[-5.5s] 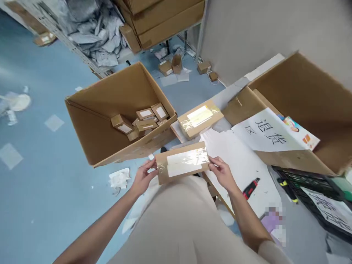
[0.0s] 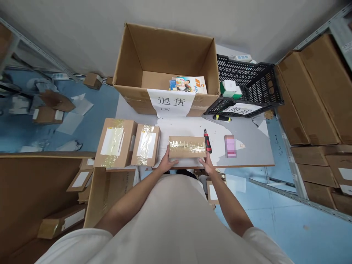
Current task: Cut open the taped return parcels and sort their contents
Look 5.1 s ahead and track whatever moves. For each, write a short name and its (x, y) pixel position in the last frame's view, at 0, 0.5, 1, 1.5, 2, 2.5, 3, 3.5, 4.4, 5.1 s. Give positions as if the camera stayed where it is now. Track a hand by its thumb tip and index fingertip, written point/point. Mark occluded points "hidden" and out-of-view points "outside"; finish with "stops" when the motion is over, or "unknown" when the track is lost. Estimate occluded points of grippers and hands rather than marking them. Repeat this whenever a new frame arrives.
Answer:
red and black utility knife: (207, 142) (207, 142) (207, 142) (207, 142) (207, 142) (207, 142) (207, 142) (207, 142) (206, 138) (184, 141)
right hand: (199, 158)/(202, 151) (202, 144)/(200, 143) (200, 157)/(200, 147) (205, 150)/(203, 149) (207, 152)/(203, 147) (201, 155)/(201, 144) (200, 145)/(198, 144) unknown

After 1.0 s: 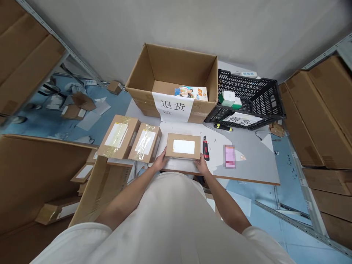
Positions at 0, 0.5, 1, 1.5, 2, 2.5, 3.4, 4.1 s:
taped cardboard parcel with white label: (183, 147) (184, 155) (184, 153) (183, 148) (181, 150) (181, 150) (184, 145) (184, 143)
red and black utility knife: (206, 148) (206, 148) (206, 148) (206, 148) (206, 148) (206, 148) (205, 145) (181, 144)
right hand: (195, 162)/(197, 153) (200, 154)/(199, 154) (202, 157)/(200, 152) (196, 159)/(198, 149) (196, 150)/(195, 149) unknown

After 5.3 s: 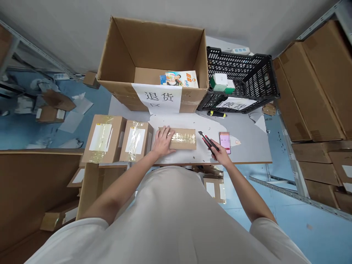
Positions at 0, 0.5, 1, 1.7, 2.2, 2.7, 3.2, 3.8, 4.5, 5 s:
red and black utility knife: (208, 142) (205, 144) (208, 154) (195, 141) (199, 152) (208, 142) (208, 146) (210, 159) (202, 144) (198, 138)
left hand: (176, 150)/(175, 133) (177, 150)/(173, 128) (177, 149)/(173, 128) (174, 149)/(170, 137) (174, 127)/(172, 122) (173, 147)/(171, 130) (180, 152)/(176, 131) (179, 153)/(176, 132) (166, 149)/(163, 142) (163, 143)/(161, 139)
right hand: (212, 147)/(211, 140) (208, 149)/(206, 142) (213, 159)/(211, 152) (195, 144)/(196, 143) (201, 153)/(199, 153) (208, 144)/(208, 139) (210, 151)/(209, 143) (212, 163)/(209, 153) (202, 146)/(202, 145) (199, 140)/(198, 139)

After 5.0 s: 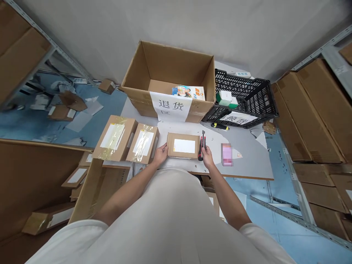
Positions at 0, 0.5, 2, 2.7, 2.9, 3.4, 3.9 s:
red and black utility knife: (202, 145) (205, 152) (180, 149) (197, 149) (207, 149) (221, 153) (211, 157)
left hand: (168, 148)/(167, 144) (167, 155)/(166, 151) (176, 160)/(184, 157) (175, 159)/(183, 157) (175, 159)/(183, 157) (181, 159)/(184, 153) (185, 160)/(187, 139)
right hand: (203, 147)/(202, 147) (205, 152)/(204, 153) (189, 153)/(182, 147) (207, 151)/(199, 148) (217, 153)/(208, 150) (223, 158)/(222, 151) (212, 163)/(212, 155)

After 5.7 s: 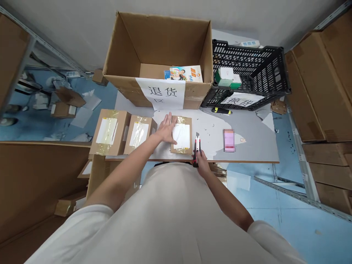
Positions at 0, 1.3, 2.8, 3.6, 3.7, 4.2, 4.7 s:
taped cardboard parcel with white label: (181, 135) (186, 131) (182, 130) (185, 128) (183, 127) (182, 132) (185, 131)
red and black utility knife: (197, 150) (212, 136) (203, 147) stops
left hand: (176, 145)/(176, 118) (180, 142)/(180, 119) (180, 144)/(184, 136) (178, 147)/(183, 135) (179, 145)/(181, 132) (173, 148)/(180, 144) (180, 139)/(177, 135)
right hand: (197, 150)/(194, 151) (210, 143)/(211, 136) (194, 131)/(195, 119) unknown

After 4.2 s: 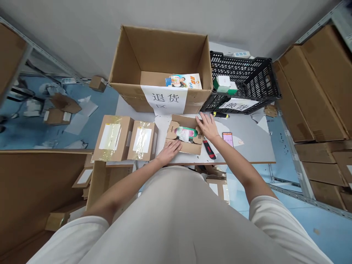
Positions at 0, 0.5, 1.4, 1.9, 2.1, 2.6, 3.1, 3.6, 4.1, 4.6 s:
taped cardboard parcel with white label: (185, 135) (188, 134) (184, 138) (183, 136) (185, 135) (184, 131) (186, 115) stops
green and white product box: (186, 133) (186, 133) (183, 134) (183, 131) (187, 129) (188, 124) (188, 149) (183, 147) (183, 147) (183, 144)
left hand: (176, 151)/(183, 146) (184, 142)/(179, 137) (179, 147)/(168, 130) (180, 147)/(167, 130) (181, 146)/(168, 129) (175, 142)/(180, 135) (172, 139)/(174, 120) (184, 155)/(182, 140) (181, 155)/(180, 142) (182, 155)/(179, 138)
right hand: (202, 125)/(196, 118) (195, 141)/(196, 137) (196, 133)/(195, 133) (197, 135)/(193, 125) (191, 134)/(192, 123) (194, 131)/(192, 120) (193, 158)/(189, 150) (186, 157)/(180, 146) (196, 149)/(190, 141) (195, 153)/(187, 150)

